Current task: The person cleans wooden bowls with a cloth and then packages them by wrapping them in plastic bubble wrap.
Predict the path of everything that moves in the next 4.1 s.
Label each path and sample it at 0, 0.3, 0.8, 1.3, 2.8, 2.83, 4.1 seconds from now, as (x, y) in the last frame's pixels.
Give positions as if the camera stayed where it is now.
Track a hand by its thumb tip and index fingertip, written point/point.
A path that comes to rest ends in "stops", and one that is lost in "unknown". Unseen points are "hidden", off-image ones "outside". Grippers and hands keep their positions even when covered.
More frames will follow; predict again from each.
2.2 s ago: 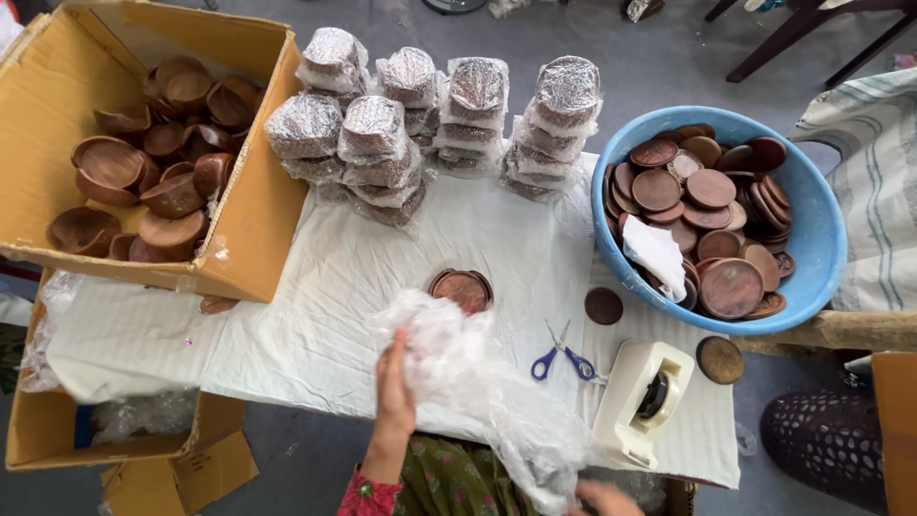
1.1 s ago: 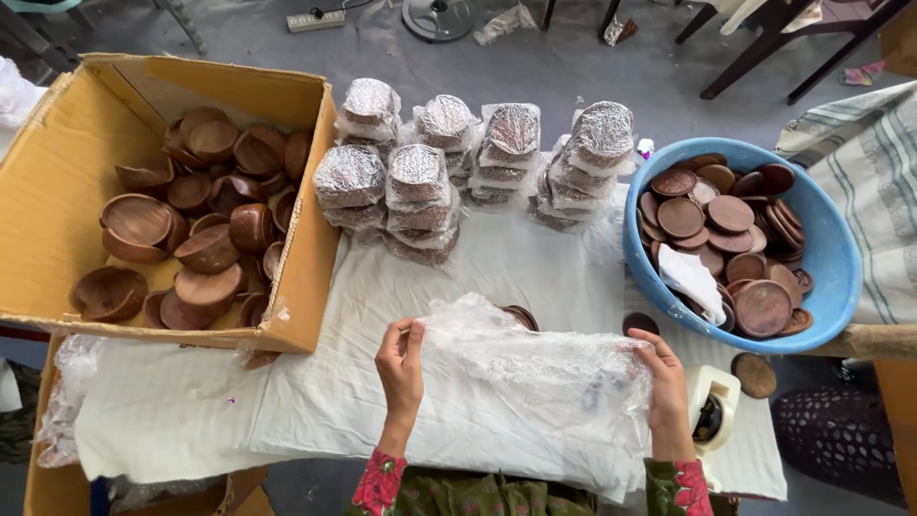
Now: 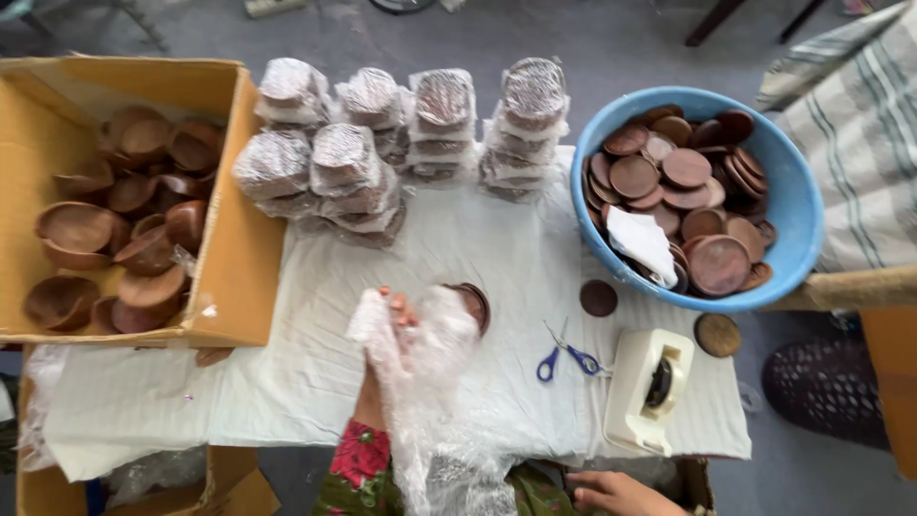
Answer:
clear bubble wrap sheet: (430, 394) (461, 388) (480, 329) (534, 367) (492, 329) (494, 330) (424, 360)
left hand: (408, 290)/(424, 286) (417, 282)/(434, 273) (493, 346)/(430, 300) (409, 351)/(389, 316) (462, 404)/(450, 346) (472, 421)/(460, 347) (368, 313)/(378, 306)
right hand: (580, 485)/(573, 477) (485, 391)/(510, 337) (524, 314)/(533, 309) (558, 310)/(561, 294) (516, 220)/(511, 214) (519, 220)/(513, 213) (510, 295)/(502, 276)

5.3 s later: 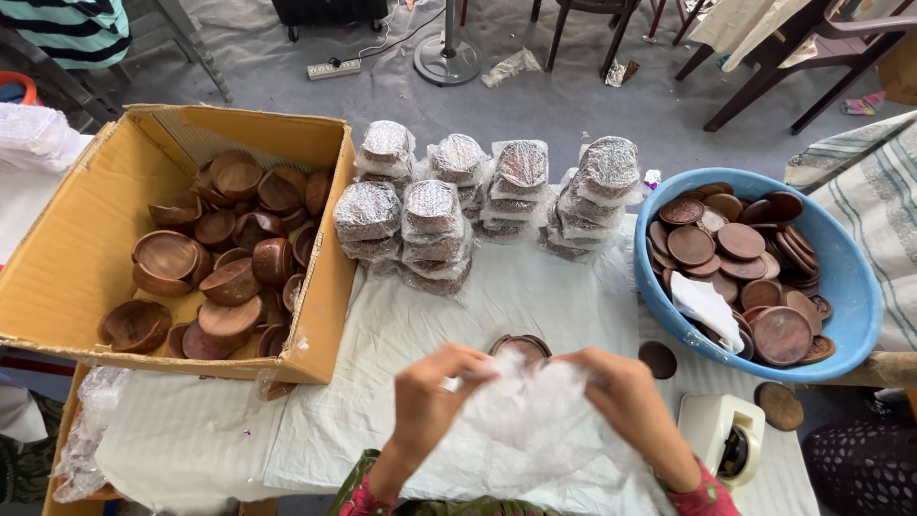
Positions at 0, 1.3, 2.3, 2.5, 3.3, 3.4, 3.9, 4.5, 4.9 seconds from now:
clear bubble wrap sheet: (519, 427) (458, 433) (467, 418) (454, 422) (473, 398) (480, 398) (495, 405) (518, 444) (553, 419)
left hand: (491, 380)/(479, 369) (519, 415)/(521, 389) (393, 288)/(382, 293) (416, 288)/(412, 297) (464, 285)/(448, 289) (459, 283)/(440, 287) (477, 309)/(446, 278) (544, 423)/(566, 406) (503, 470)/(510, 473)
right hand: (594, 387)/(563, 358) (589, 418)/(569, 399) (594, 419)/(584, 403) (577, 394)/(565, 378) (523, 406)/(526, 372) (549, 382)/(545, 357) (584, 361)/(572, 368) (566, 355)/(545, 361) (630, 327)/(616, 327)

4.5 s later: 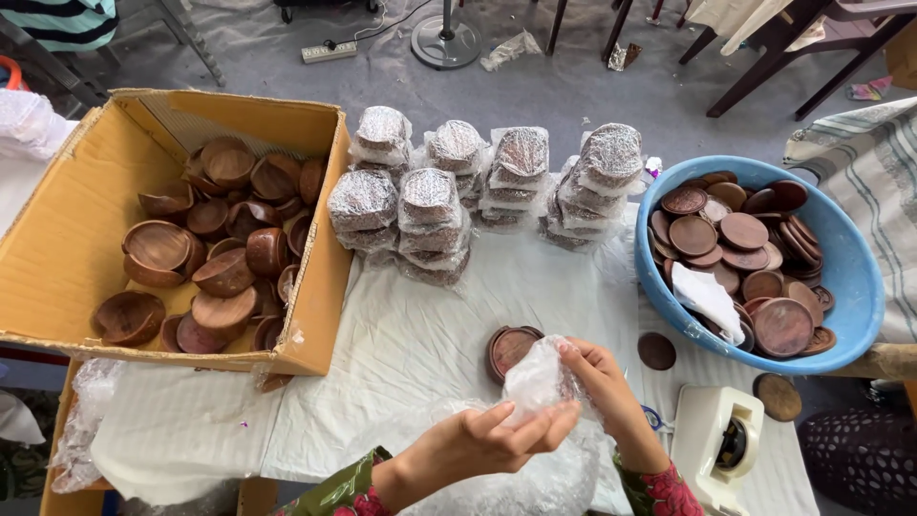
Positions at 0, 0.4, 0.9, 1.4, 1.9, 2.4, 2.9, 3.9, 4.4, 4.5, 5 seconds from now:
clear bubble wrap sheet: (516, 437) (551, 412) (533, 428) (538, 423) (558, 415) (509, 407) (516, 403) (552, 424) (566, 428) (566, 426) (567, 410)
left hand: (542, 417)/(565, 400) (500, 465)/(508, 467) (281, 316)/(272, 311) (258, 316)/(237, 294) (515, 391)/(510, 379) (476, 337)/(468, 331) (538, 318)/(522, 312) (546, 405)/(535, 396) (66, 452)/(54, 436) (82, 459)/(116, 441) (467, 408)/(459, 396)
right hand: (565, 346)/(544, 353) (630, 318)/(616, 317) (617, 337)/(605, 349) (618, 341)/(609, 353) (633, 327)/(616, 330) (606, 338)/(593, 340) (535, 395)/(586, 332) (570, 357)/(551, 353) (615, 335)/(596, 321) (609, 333)/(590, 319) (643, 311)/(628, 292)

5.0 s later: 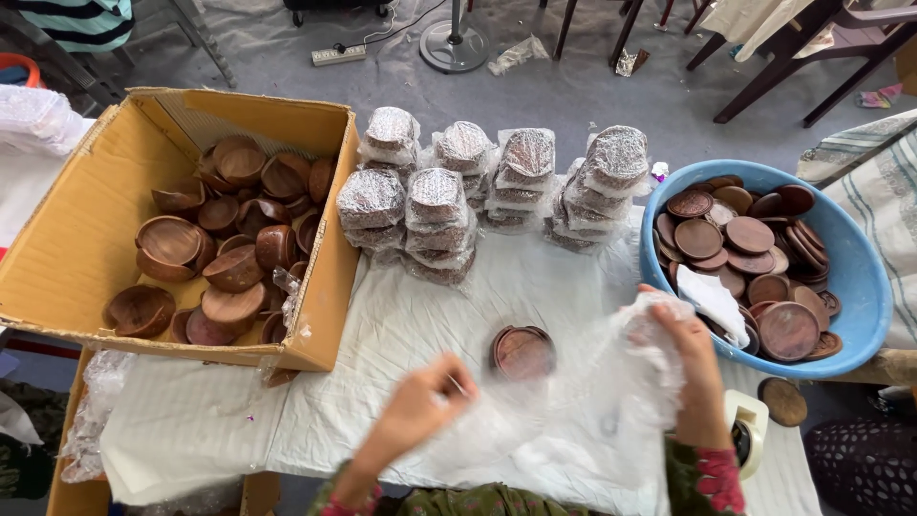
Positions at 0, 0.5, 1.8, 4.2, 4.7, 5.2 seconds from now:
clear bubble wrap sheet: (573, 409) (524, 398) (481, 356) hidden hidden (503, 368)
round wooden bowl holding coasters: (521, 355) (521, 355) (521, 355) (535, 344) (608, 334) (608, 334)
left hand: (474, 404)/(466, 392) (428, 295)/(432, 292) (388, 230)/(401, 230) unknown
right hand: (651, 313)/(636, 294) (635, 313)/(618, 313) (596, 318)/(588, 311) (515, 374)/(553, 314) (541, 363)/(560, 337) (567, 296)/(565, 274)

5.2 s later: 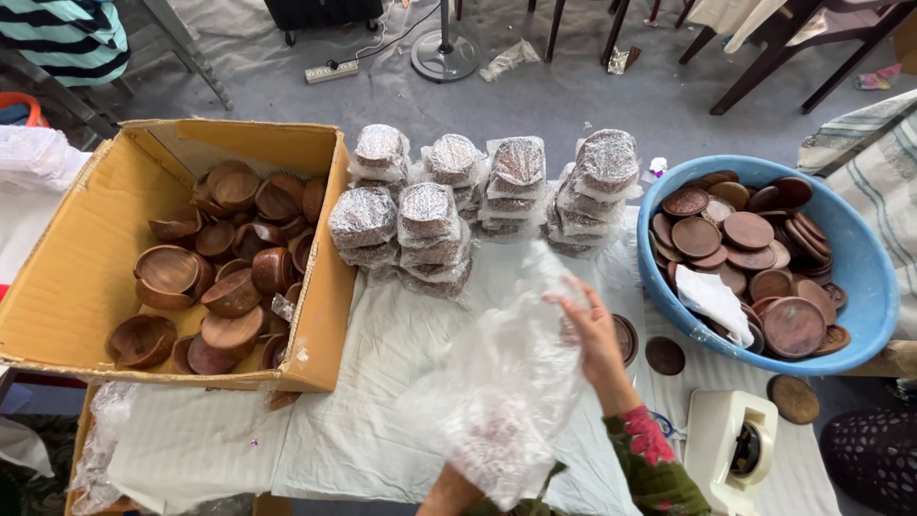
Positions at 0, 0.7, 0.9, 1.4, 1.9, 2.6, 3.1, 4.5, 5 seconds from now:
clear bubble wrap sheet: (502, 380) (521, 422) (531, 419) (517, 417) (506, 384) (487, 378) (482, 364) stops
round wooden bowl holding coasters: (612, 340) (612, 340) (612, 340) (612, 340) (612, 340) (612, 340) (612, 340) (518, 378) (526, 362)
left hand: outside/(515, 501) (512, 468)/(508, 473) (539, 483)/(538, 473) (475, 381)/(462, 368) (462, 325)/(451, 317) (423, 332)/(410, 305) (504, 432)/(492, 377) (561, 443)/(553, 397) (498, 476)/(504, 461)
right hand: (560, 305)/(558, 282) (596, 308)/(597, 293) (598, 305)/(600, 292) (569, 318)/(593, 295) (511, 456)/(505, 413) (538, 470)/(535, 450) (579, 361)/(632, 332) (508, 417)/(527, 344) (514, 396)/(537, 331)

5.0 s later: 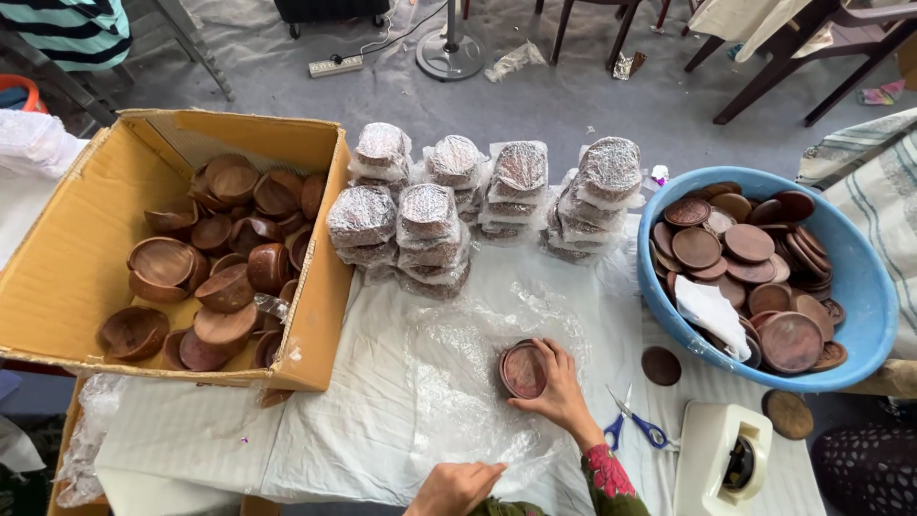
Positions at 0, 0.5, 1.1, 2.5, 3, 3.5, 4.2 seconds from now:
clear bubble wrap sheet: (494, 380) (494, 380) (494, 380) (485, 365) stops
round wooden bowl holding coasters: (526, 370) (512, 393) (502, 367) (492, 350) stops
left hand: (493, 483)/(500, 468) (495, 436)/(517, 398) (503, 394)/(493, 363) (460, 436)/(443, 396) (498, 416)/(503, 353) (505, 423)/(502, 358) (501, 426)/(505, 361)
right hand: (512, 403)/(538, 339) (506, 433)/(519, 356) (577, 374)/(593, 356) (560, 373)/(553, 359) (534, 384)/(531, 385) (564, 389)/(565, 390) (550, 378)/(550, 359)

